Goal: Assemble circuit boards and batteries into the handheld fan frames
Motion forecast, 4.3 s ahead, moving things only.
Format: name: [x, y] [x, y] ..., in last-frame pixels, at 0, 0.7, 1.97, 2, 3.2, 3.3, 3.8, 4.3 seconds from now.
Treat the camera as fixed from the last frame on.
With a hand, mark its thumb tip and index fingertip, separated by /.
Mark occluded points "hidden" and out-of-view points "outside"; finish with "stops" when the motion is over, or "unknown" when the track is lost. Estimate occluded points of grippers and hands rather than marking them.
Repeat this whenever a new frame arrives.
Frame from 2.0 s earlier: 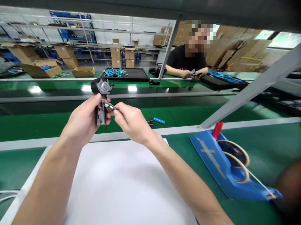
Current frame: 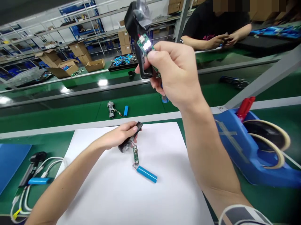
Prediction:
black handheld fan frame with circuit board and blue battery: [141, 39] [119, 72] [107, 79] [107, 79] [108, 80] [108, 81] [91, 78] [89, 75]
left hand: [140, 127]/[141, 132] [110, 77]/[126, 83] [105, 75]/[117, 75] [105, 75]/[117, 75] [104, 75]/[118, 76] [110, 82]/[117, 77] [110, 84]/[100, 81] [103, 78]/[99, 74]
right hand: [149, 52]/[149, 71] [123, 80]/[127, 92] [116, 88]/[117, 98] [116, 88]/[117, 98] [118, 88]/[118, 97] [118, 88]/[118, 97] [106, 93]/[107, 98] [111, 95]/[118, 91]

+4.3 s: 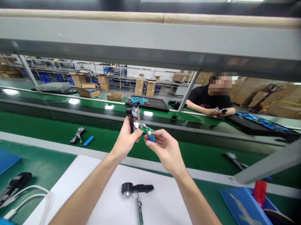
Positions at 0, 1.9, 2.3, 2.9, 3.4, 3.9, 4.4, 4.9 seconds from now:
black handheld fan frame with circuit board and blue battery: [137, 188] [137, 188] [137, 188] [135, 192] [138, 198] [136, 194] [131, 193] [123, 202]
left hand: [145, 126]/[139, 119] [141, 157]/[141, 152] [134, 148]/[132, 146] [149, 193]/[142, 191] [149, 181]/[143, 177] [144, 174]/[140, 175] [140, 173]/[137, 177] [136, 161]/[134, 164]

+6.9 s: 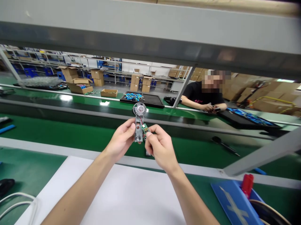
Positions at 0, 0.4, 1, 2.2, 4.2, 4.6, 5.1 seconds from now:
black handheld fan frame with circuit board and blue battery: [139, 122] [138, 122] [136, 122] [139, 121] [136, 131] [134, 124] [132, 133]
left hand: [138, 122]/[144, 119] [139, 123]/[143, 120] [138, 123]/[141, 121] [140, 125]/[139, 120] [130, 126]/[128, 127] [139, 130]/[136, 128] [135, 133]/[134, 132]
right hand: [146, 132]/[147, 137] [145, 132]/[147, 137] [145, 132]/[146, 137] [148, 131]/[146, 126] [139, 141]/[139, 128] [134, 133]/[136, 123] [138, 134]/[136, 136]

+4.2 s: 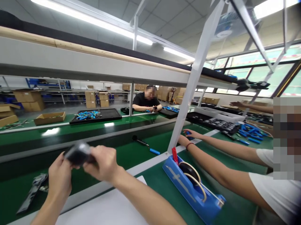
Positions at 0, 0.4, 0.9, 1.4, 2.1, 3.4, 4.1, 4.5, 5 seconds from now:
black handheld fan frame with circuit board and blue battery: [79, 154] [80, 147] [81, 159] [81, 162] [81, 168] [2, 199] stops
black handheld fan frame with circuit board and blue battery: [140, 141] [140, 141] [140, 141] [140, 141] [140, 141] [103, 139] hidden hidden hidden
left hand: [76, 152]/[76, 153] [88, 151]/[86, 150] [86, 156]/[88, 155] [87, 160]/[88, 160] [90, 167]/[87, 167] [73, 157]/[70, 163] [71, 147]/[75, 151] [72, 148]/[72, 155] [75, 146]/[78, 153]
right hand: [80, 164]/[83, 150] [85, 157]/[86, 145] [93, 155]/[92, 159] [97, 159]/[93, 160] [99, 163]/[94, 164] [117, 135]/[112, 143] [69, 170]/[68, 172] [77, 159]/[77, 166] [87, 156]/[86, 162]

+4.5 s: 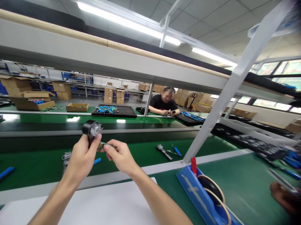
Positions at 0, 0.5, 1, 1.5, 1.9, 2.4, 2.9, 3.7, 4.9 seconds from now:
black handheld fan frame with circuit board and blue battery: [93, 137] [97, 140] [99, 138] [99, 136] [96, 137] [95, 137] [97, 138] [98, 138] [110, 141]
left hand: [100, 135]/[98, 141] [103, 135]/[103, 141] [100, 135]/[107, 134] [105, 134]/[110, 131] [103, 134]/[110, 131] [102, 134]/[109, 131] [103, 134]/[110, 132] [104, 135]/[111, 133] [107, 136]/[111, 133]
right hand: [103, 146]/[102, 152] [111, 146]/[109, 150] [114, 143]/[113, 148] [116, 141]/[115, 147] [116, 140]/[114, 146] [113, 142]/[112, 147] stops

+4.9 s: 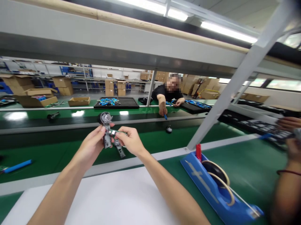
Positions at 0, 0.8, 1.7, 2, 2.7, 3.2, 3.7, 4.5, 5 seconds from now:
black handheld fan frame with circuit board and blue battery: [106, 129] [106, 131] [104, 132] [102, 130] [96, 126] [97, 127] [97, 127] [93, 125] [89, 124]
black handheld fan frame with circuit board and blue battery: [169, 129] [169, 129] [169, 129] [169, 129] [148, 139] [145, 137] [141, 139] [135, 130] [140, 123]
left hand: [108, 127]/[112, 124] [110, 128]/[113, 126] [114, 133]/[112, 129] [113, 133]/[109, 128] [108, 131]/[104, 127] [108, 132]/[104, 127] [107, 132]/[105, 128] [105, 130]/[101, 127] [101, 129]/[98, 125]
right hand: [115, 133]/[116, 139] [114, 135]/[114, 140] [112, 137]/[112, 142] [109, 137]/[113, 143] [143, 130]/[144, 132] [146, 130]/[147, 132] [149, 131]/[148, 128] [140, 130]/[136, 126] [150, 117]/[141, 116]

